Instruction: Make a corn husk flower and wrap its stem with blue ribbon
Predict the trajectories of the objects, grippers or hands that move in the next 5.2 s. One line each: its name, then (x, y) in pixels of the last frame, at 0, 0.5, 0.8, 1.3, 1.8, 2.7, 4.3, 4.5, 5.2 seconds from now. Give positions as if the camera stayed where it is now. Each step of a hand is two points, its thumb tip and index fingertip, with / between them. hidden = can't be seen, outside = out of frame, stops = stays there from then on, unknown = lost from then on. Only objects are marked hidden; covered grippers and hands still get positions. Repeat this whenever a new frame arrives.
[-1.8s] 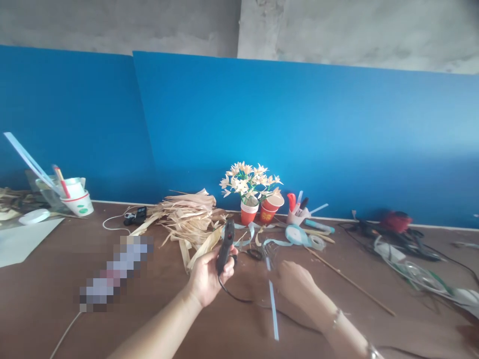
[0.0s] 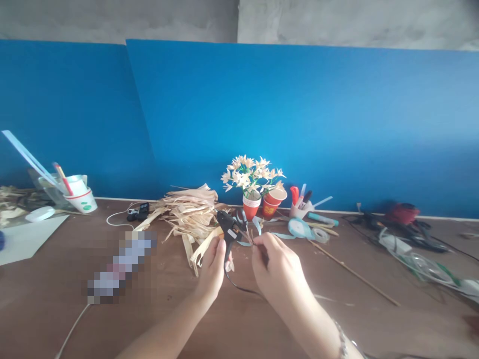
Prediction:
black-handled scissors: (253, 240) (245, 230) (240, 225) (246, 226) (253, 226) (242, 230) hidden (245, 228) (249, 230)
left hand: (225, 240)/(230, 249) (228, 239)/(234, 243) (230, 240)/(234, 243) (234, 241)/(238, 247) (224, 235)/(230, 238) (228, 238)/(233, 246) (224, 238)/(230, 242) (222, 235)/(228, 238) (225, 235)/(231, 241)
right hand: (260, 247)/(253, 249) (255, 239)/(248, 240) (250, 242)/(244, 240) (255, 250)/(249, 241) (267, 236)/(262, 238) (253, 233)/(248, 235) (244, 259)/(234, 255) (256, 249)/(248, 241) (261, 240)/(254, 240)

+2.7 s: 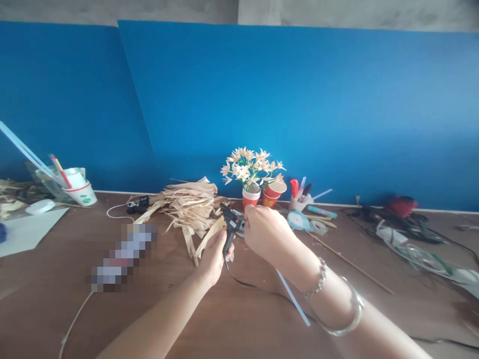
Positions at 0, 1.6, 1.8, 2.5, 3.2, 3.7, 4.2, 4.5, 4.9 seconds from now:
right hand: (253, 224)/(248, 226) (244, 249)/(234, 246) (255, 239)/(248, 232) (261, 231)/(254, 231) (255, 226)/(250, 227) (261, 222)/(256, 227) stops

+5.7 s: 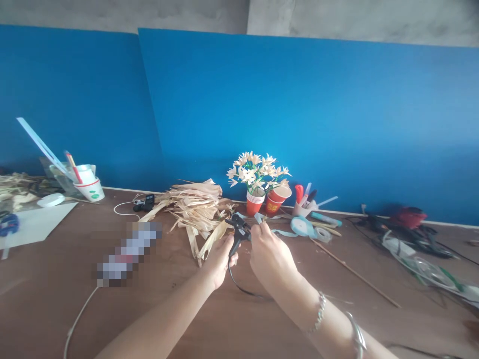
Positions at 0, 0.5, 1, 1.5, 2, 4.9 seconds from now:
black hot glue gun: (239, 230) (234, 226) (238, 226) (254, 234) (282, 234) hidden
black-handled scissors: (253, 222) (276, 222) (272, 231) (266, 241) (260, 252) (260, 252)
long wooden stick: (354, 271) (354, 271) (354, 271) (354, 271) (354, 271) (293, 259)
left hand: (237, 231)/(238, 241) (231, 227)/(235, 234) (233, 229)/(239, 237) (246, 239)/(254, 244) (235, 234)/(239, 236) unknown
right hand: (260, 246)/(251, 240) (285, 229)/(278, 225) unknown

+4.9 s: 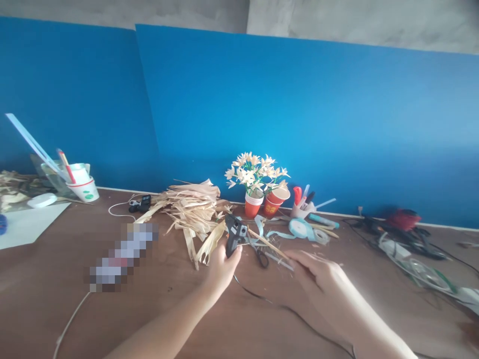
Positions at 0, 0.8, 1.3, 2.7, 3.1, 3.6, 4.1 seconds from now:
long wooden stick: (292, 262) (292, 296) (294, 300) (295, 283) (294, 288) (301, 305) (299, 300)
right hand: (293, 262)/(280, 258) (271, 264)/(264, 268) (270, 263)/(264, 265) (287, 276)/(281, 281) (278, 271)/(275, 278) (272, 262)/(267, 264) (268, 263)/(263, 255)

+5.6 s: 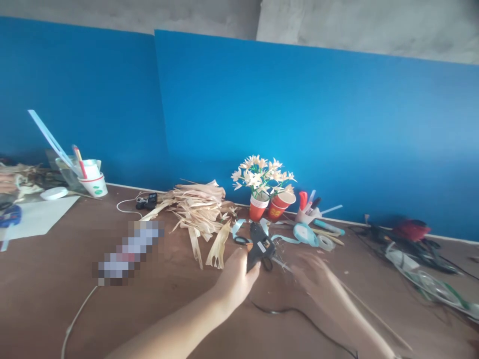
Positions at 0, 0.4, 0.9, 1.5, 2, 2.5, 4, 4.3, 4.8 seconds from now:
black hot glue gun: (259, 246) (272, 238) (270, 250) (275, 249) (292, 243) (305, 243) (264, 249) (256, 251) (258, 253)
corn husk piece with cutouts: (219, 245) (219, 245) (219, 245) (219, 245) (222, 241) (222, 237) (219, 242) (222, 236) (222, 238)
left hand: (256, 262)/(259, 252) (251, 258)/(255, 253) (232, 242)/(236, 246) (234, 239)/(236, 247) (226, 243)/(216, 245) (244, 243)/(249, 240) (219, 242)/(212, 244) (224, 235)/(215, 239) (222, 236)/(213, 239)
right hand: (297, 272)/(292, 260) (262, 237)/(257, 236) (262, 253)/(259, 260) (266, 254)/(263, 261) (282, 246)/(279, 253) (296, 250)/(291, 254) (259, 257)/(256, 263) (249, 260)/(247, 267) (251, 263)/(250, 269)

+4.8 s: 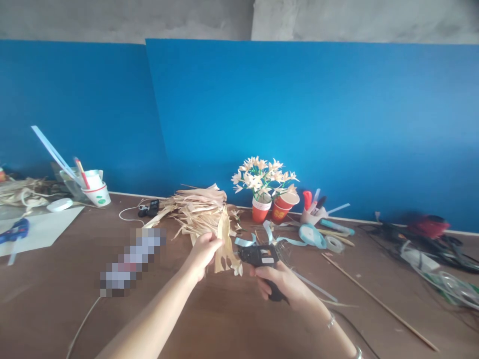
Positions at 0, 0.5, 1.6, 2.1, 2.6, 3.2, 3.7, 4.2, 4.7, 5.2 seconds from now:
black hot glue gun: (262, 259) (263, 264) (283, 256) (313, 255) (297, 252) (294, 254) (293, 255) (287, 251) stops
corn husk piece with cutouts: (225, 244) (220, 242) (217, 228) (222, 234) (220, 248) (229, 246) (230, 258) (208, 256) stops
left hand: (225, 242)/(216, 246) (221, 241)/(213, 243) (213, 224)/(210, 225) (218, 232)/(218, 239) (215, 247)/(214, 245) (221, 247)/(223, 246) (228, 256)/(224, 253) (239, 228)/(242, 224) (251, 245)/(254, 235) (245, 247)/(246, 251)
right hand: (256, 271)/(255, 277) (255, 275)/(256, 277) (275, 261)/(283, 277) (298, 259)/(292, 264) (287, 259)/(285, 265) (284, 261)/(283, 268) (283, 263)/(281, 268) (267, 257)/(270, 255) (266, 256)/(271, 257) (266, 256)/(269, 259)

